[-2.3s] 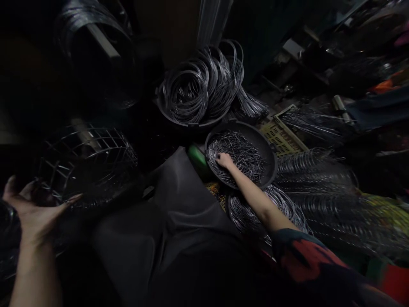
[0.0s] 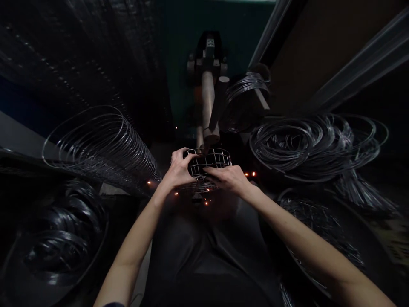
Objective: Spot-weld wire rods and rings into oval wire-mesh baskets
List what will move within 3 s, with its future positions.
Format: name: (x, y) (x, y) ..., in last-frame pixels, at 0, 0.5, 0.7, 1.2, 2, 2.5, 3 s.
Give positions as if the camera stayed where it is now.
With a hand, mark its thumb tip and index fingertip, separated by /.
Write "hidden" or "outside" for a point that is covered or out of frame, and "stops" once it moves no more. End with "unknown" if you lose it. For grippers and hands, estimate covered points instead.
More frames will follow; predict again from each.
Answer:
oval wire basket: (208, 169) (206, 163) (207, 162) (202, 156) (202, 175) (209, 178) (209, 171)
oval wire grid jig: (208, 170) (206, 164) (207, 163) (202, 157) (202, 176) (209, 179) (209, 172)
left hand: (199, 179)/(198, 157) (199, 171)/(197, 149) (198, 167)/(195, 145) (189, 170)/(179, 139) (191, 192)/(183, 160) (202, 192)/(200, 168) (203, 185)/(201, 161)
right hand: (209, 177)/(203, 169) (212, 165)/(206, 160) (215, 160)/(212, 160) (255, 149)/(235, 160) (204, 192)/(204, 192) (210, 190)/(202, 179) (212, 181)/(203, 171)

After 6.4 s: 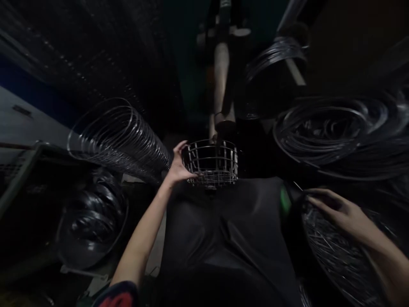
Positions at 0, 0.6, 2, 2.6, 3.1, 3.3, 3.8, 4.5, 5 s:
oval wire basket: (210, 164) (214, 164) (209, 156) (211, 156) (209, 151) (209, 149) (204, 160) (207, 172) (209, 167)
oval wire grid jig: (210, 166) (213, 165) (209, 157) (211, 158) (209, 153) (209, 151) (204, 162) (207, 173) (209, 167)
short wire rod: hidden (216, 170) (213, 151) hidden hidden hidden hidden hidden hidden
left hand: (203, 173)/(182, 140) (207, 177)/(204, 152) (206, 163)/(203, 139) (205, 158)/(202, 135) (200, 161)/(190, 128) (197, 162)/(180, 133) (194, 172)/(178, 142) (201, 186)/(200, 166) (210, 180)/(210, 159)

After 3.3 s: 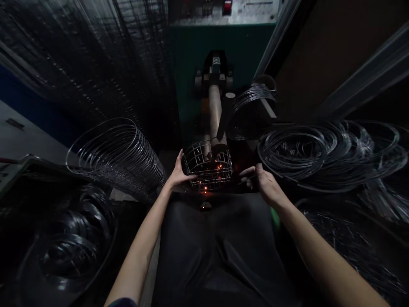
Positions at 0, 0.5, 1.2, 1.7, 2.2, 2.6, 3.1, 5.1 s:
oval wire basket: (207, 165) (203, 175) (207, 186) (208, 182) (209, 181) (208, 178) (207, 174) (202, 163)
oval wire grid jig: (207, 167) (203, 177) (207, 187) (208, 182) (209, 181) (208, 179) (207, 175) (208, 157)
left hand: (196, 177)/(181, 151) (194, 186)/(180, 158) (202, 200)/(200, 181) (210, 194)/(210, 174) (211, 192)/(210, 170) (210, 188)/(208, 166) (207, 181)/(205, 160) (192, 145)/(192, 144)
right hand: (257, 163)/(241, 176) (242, 201)/(235, 192) (207, 202)/(203, 189) (224, 194)/(213, 184) (224, 190)/(214, 182) (222, 186)/(212, 178) (220, 178)/(210, 171) (220, 133)/(216, 133)

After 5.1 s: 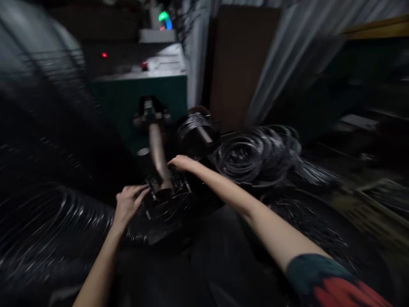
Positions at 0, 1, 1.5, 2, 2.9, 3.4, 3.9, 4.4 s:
oval wire basket: (165, 200) outside hidden outside hidden hidden hidden hidden
oval wire grid jig: (169, 192) (201, 198) (196, 253) (195, 256) (194, 262) (195, 246) (196, 276) (188, 276)
oval wire ring: hidden hidden hidden hidden hidden hidden (226, 169) (215, 253)
right hand: (176, 164)/(172, 164) (198, 186)/(190, 188) (207, 227)/(196, 223) unknown

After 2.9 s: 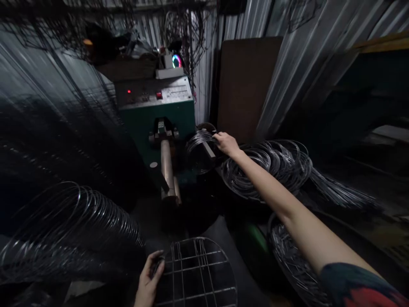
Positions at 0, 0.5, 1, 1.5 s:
oval wire grid jig: (195, 277) (197, 261) (196, 291) (186, 288)
oval wire ring: hidden hidden (223, 185) (213, 267)
left hand: (164, 263)/(164, 253) (164, 255)/(165, 245) (146, 267)/(150, 250) (145, 281)/(142, 258)
right hand: (217, 142)/(214, 139) (212, 146)/(209, 145) (234, 170)/(226, 168) (236, 250)/(233, 236)

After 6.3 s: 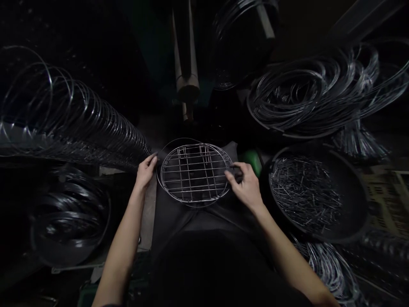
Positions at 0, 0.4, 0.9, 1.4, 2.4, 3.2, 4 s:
oval wire grid jig: (195, 173) (199, 171) (200, 173) (201, 172) (188, 172) (184, 172) (202, 161)
oval wire ring: (196, 175) (200, 173) (200, 175) (201, 173) (187, 173) (184, 174) (201, 158)
oval wire ring: (194, 171) (200, 172) (200, 173) (201, 171) (188, 172) (184, 172) (202, 168)
left hand: (159, 157)/(158, 153) (165, 167)/(165, 159) (164, 177)/(164, 168) (167, 170)/(166, 163) (165, 166)/(160, 159) (163, 157)/(158, 144) (181, 174)/(178, 145)
right hand: (226, 172)/(228, 166) (229, 156)/(230, 158) (225, 164)/(226, 159) (225, 168)/(226, 164) (234, 176)/(230, 168) (294, 163)/(291, 159) unknown

